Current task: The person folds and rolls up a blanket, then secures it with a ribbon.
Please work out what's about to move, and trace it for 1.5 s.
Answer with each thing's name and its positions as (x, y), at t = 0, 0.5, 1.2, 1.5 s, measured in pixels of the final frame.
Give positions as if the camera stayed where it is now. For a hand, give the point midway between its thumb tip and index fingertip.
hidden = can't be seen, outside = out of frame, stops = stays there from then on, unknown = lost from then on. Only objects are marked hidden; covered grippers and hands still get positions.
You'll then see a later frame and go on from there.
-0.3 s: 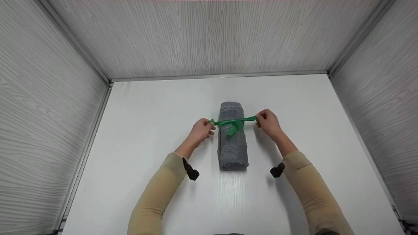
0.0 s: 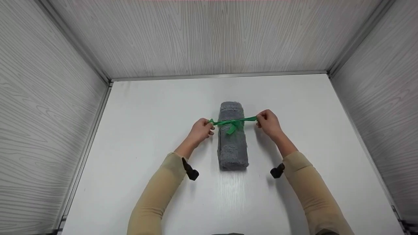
left hand: (210, 121) (209, 121) (210, 117) (215, 110)
right hand: (255, 113) (257, 113) (255, 109) (252, 103)

